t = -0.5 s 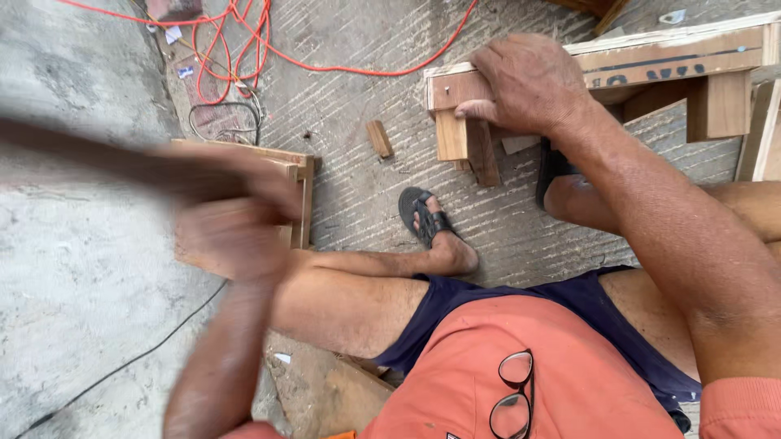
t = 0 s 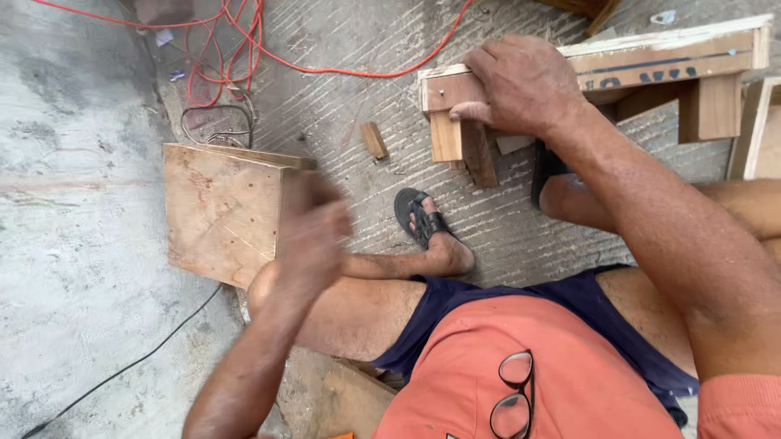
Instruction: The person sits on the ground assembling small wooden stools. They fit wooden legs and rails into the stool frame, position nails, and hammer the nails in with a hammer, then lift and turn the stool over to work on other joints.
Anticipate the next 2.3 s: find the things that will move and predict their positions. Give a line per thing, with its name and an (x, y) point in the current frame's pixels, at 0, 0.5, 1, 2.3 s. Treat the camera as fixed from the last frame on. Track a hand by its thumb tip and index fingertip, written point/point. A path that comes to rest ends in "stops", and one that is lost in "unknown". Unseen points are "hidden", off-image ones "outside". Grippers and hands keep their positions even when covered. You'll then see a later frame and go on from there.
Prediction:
hammer with dark handle: (307, 195) (366, 148) (404, 155) (386, 142)
left hand: (335, 205)/(326, 185) (376, 187)/(351, 166) (394, 212)/(378, 198) (403, 152)/(402, 154)
right hand: (450, 119)/(474, 62) (455, 125)/(476, 65) (459, 122)/(478, 64) (473, 105)/(487, 51)

